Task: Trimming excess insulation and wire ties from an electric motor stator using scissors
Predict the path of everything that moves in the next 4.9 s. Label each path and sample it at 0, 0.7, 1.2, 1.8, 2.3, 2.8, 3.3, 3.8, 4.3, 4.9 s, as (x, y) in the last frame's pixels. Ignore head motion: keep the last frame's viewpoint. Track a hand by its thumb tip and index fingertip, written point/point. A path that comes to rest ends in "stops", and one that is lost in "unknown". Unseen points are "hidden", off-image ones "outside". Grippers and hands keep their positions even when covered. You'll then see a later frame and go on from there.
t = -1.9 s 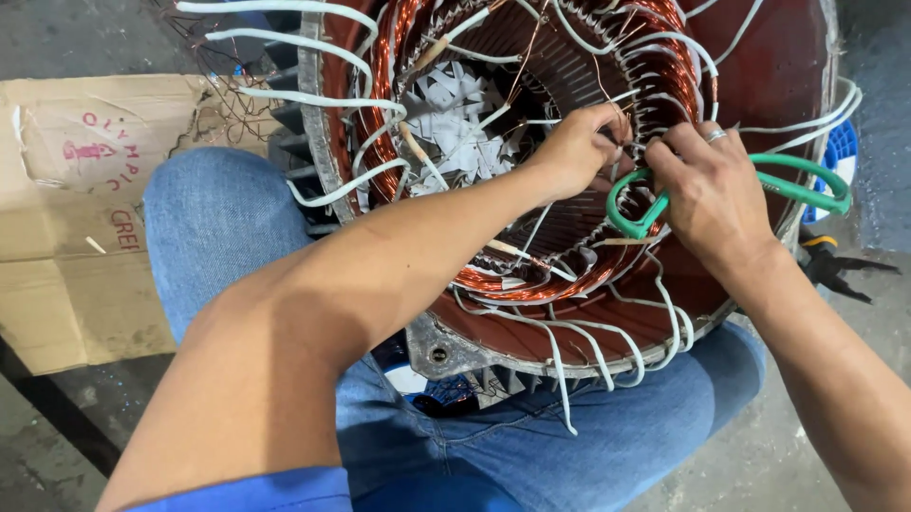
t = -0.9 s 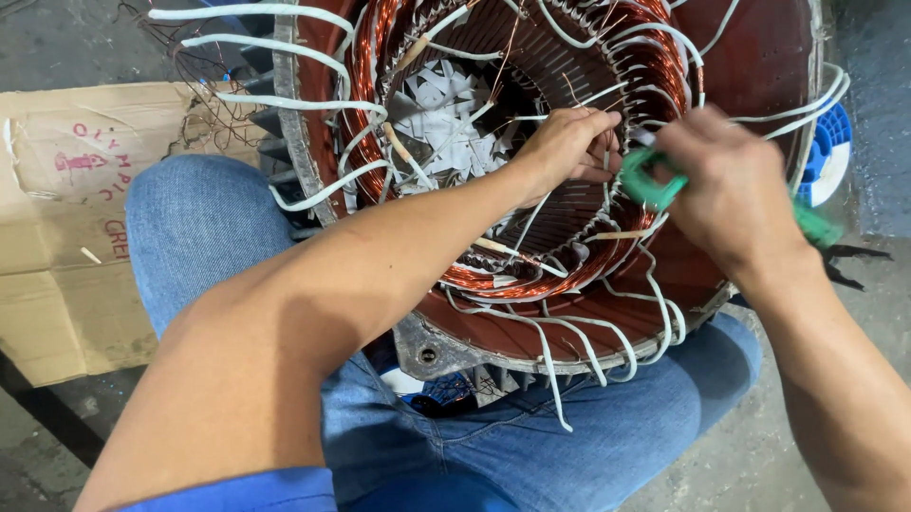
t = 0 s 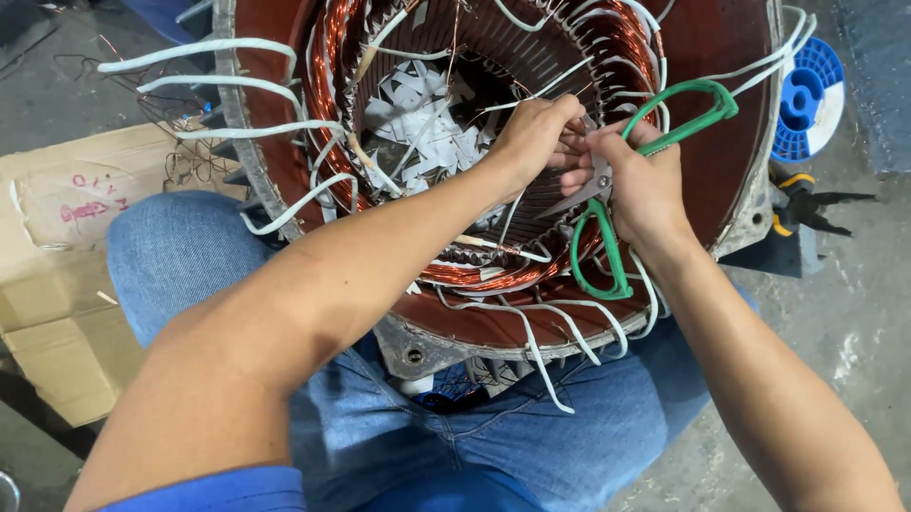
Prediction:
green-handled scissors: (615, 185) (612, 188) (610, 190) (632, 184) (627, 182) (811, 74) (672, 84) (667, 109) (686, 274) (704, 430)
white-sleeved lead wire with bare copper tip: (587, 125) (580, 134) (578, 130) (586, 133) (581, 134) (575, 133) (573, 134) (578, 141) (599, 178) (599, 178)
left hand: (575, 109)/(581, 142) (570, 113)/(585, 121) (565, 104)/(584, 121) (572, 115)/(587, 119) (568, 117)/(585, 121) (555, 77)/(570, 112) (562, 83)/(576, 113) (561, 71)/(576, 116) (90, 24)/(218, 46) (280, 409)/(162, 385)
right hand: (596, 138)/(597, 137) (584, 151)/(582, 149) (575, 156)/(572, 154) (599, 158)/(592, 157) (597, 162)/(587, 159) (714, 49)/(743, 19) (611, 111)/(601, 100) (617, 122)/(609, 114) (747, 373)/(794, 367) (682, 401)/(787, 421)

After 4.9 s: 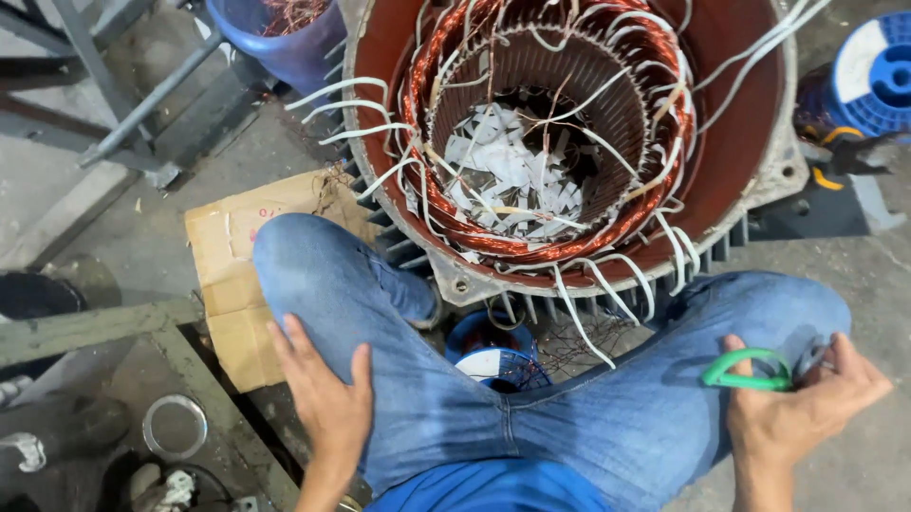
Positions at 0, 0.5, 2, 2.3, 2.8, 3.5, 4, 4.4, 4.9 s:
green-handled scissors: (769, 373) (669, 425) hidden hidden hidden (633, 453) stops
short cream insulation sleeve: hidden hidden hidden hidden (245, 272) (525, 198) (718, 13) (673, 20) (659, 37)
left hand: (366, 349)/(290, 321) (385, 318)/(342, 284) (348, 302)/(358, 309) (342, 266)/(332, 277) (254, 282)/(252, 280) (476, 207)/(474, 193) (428, 75)/(429, 63) (388, 50)/(385, 23) (509, 219)/(505, 188)
right hand: (724, 334)/(835, 333) (634, 403)/(673, 357) (454, 221)/(443, 180) (531, 232)/(530, 207) (552, 204)/(542, 167) (539, 193)/(528, 183) outside/(731, 3) (684, 10)/(680, 9) (662, 39)/(663, 38)

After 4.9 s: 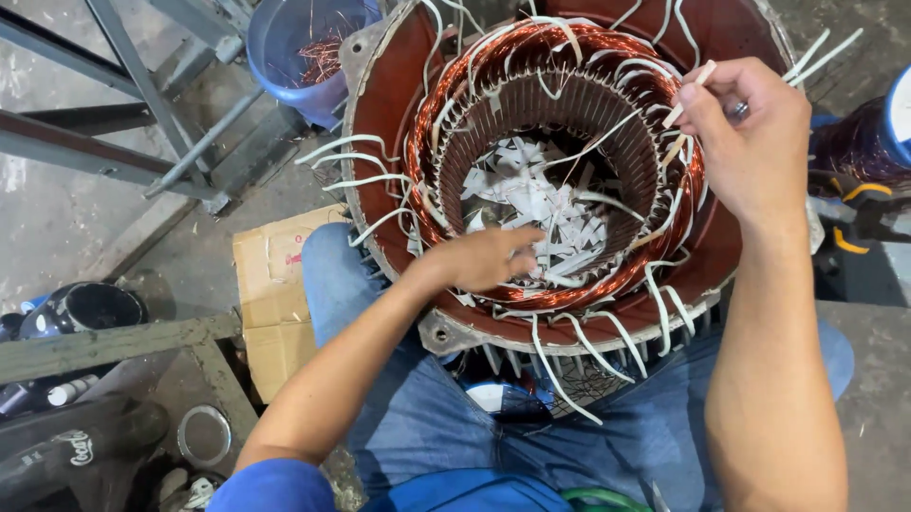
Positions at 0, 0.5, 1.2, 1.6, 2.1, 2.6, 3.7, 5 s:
short cream insulation sleeve: (689, 94) (773, 68) (445, 224) (388, 251) hidden hidden hidden hidden
left hand: (530, 253)/(533, 221) (476, 181)/(460, 136) (300, 254)/(302, 255) (384, 264)/(373, 261) (233, 177)/(228, 150) (485, 111)/(491, 77) (493, 171)/(526, 127) (448, 83)/(463, 73)
right hand: (692, 96)/(692, 95) (773, 63)/(777, 48) (609, 188)/(603, 147) (713, 118)/(707, 113) (564, 124)/(554, 83) (539, 49)/(535, 43) (575, 142)/(553, 128) (533, 197)/(540, 149)

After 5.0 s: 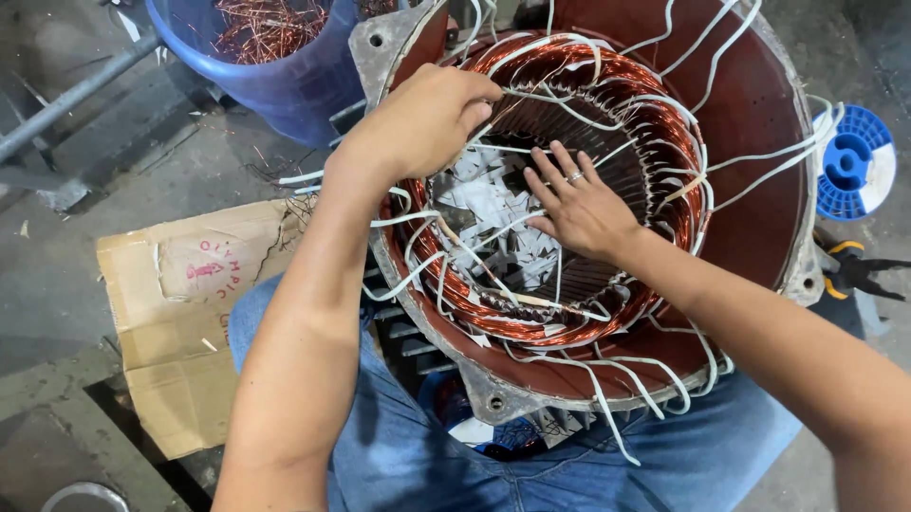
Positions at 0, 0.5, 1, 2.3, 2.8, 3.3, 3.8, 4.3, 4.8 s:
left hand: (479, 108)/(492, 97) (472, 87)/(483, 62) (463, 84)/(467, 69) (462, 82)/(438, 78) (462, 113)/(427, 123) (499, 148)/(513, 131) (505, 161)/(519, 149) (518, 189)/(535, 175) (482, 304)/(458, 319)
right hand: (525, 222)/(529, 169) (555, 178)/(589, 115) (532, 211)/(544, 178) (730, 142)/(733, 127) (641, 274)/(621, 244) (595, 304)/(583, 300) (593, 277)/(592, 273) (601, 268)/(592, 264) (599, 329)/(570, 301)

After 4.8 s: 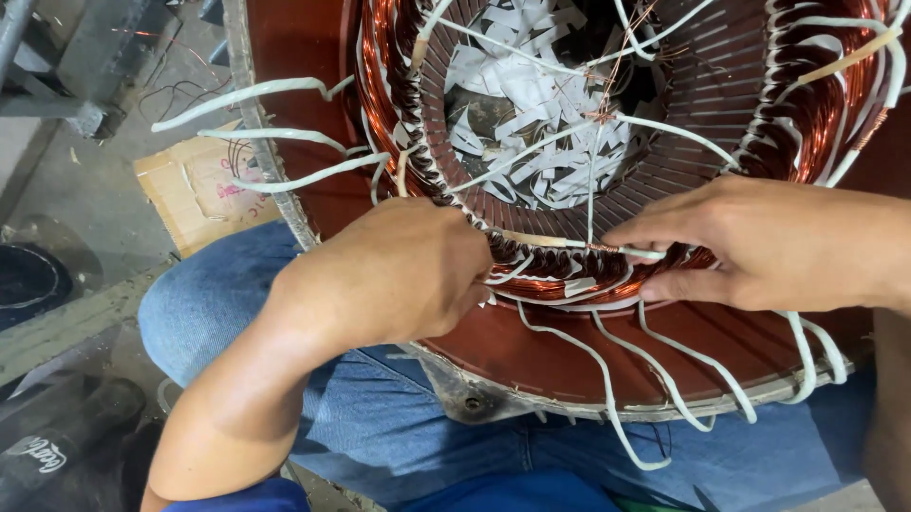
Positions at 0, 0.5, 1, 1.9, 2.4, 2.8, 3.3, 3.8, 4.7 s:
left hand: (473, 274)/(438, 299) (480, 239)/(528, 213) (496, 304)/(554, 270) (585, 202)/(644, 179) (618, 229)/(645, 205) (623, 239)/(663, 232) (582, 286)/(626, 292) (578, 294)/(594, 308) (574, 287)/(592, 295)
right hand: (658, 291)/(620, 246) (704, 241)/(657, 209) (739, 231)/(668, 218) (836, 153)/(737, 125) (735, 239)/(653, 236) (862, 152)/(736, 125) (860, 115)/(790, 93) (841, 18)/(754, 35) (809, 31)/outside

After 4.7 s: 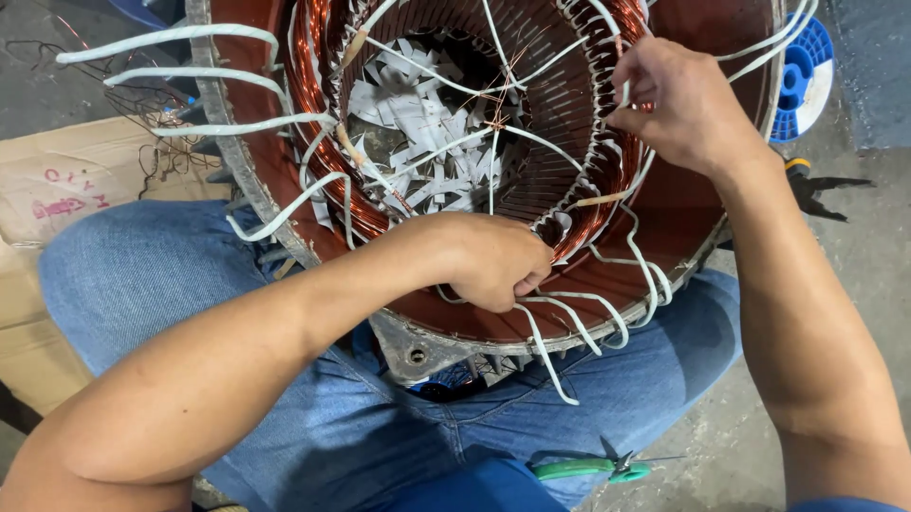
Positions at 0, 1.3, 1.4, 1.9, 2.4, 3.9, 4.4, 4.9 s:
left hand: (488, 290)/(501, 298) (529, 255)/(543, 268) (531, 254)/(541, 269) (530, 257)/(537, 270) (534, 259)/(542, 271) (499, 269)/(521, 289) stops
right hand: (626, 115)/(632, 83) (675, 87)/(688, 34) (681, 82)/(689, 36) (672, 85)/(678, 48) (667, 77)/(670, 61) (563, 71)/(572, 72) (556, 36)/(551, 17) (524, 23)/(489, 12)

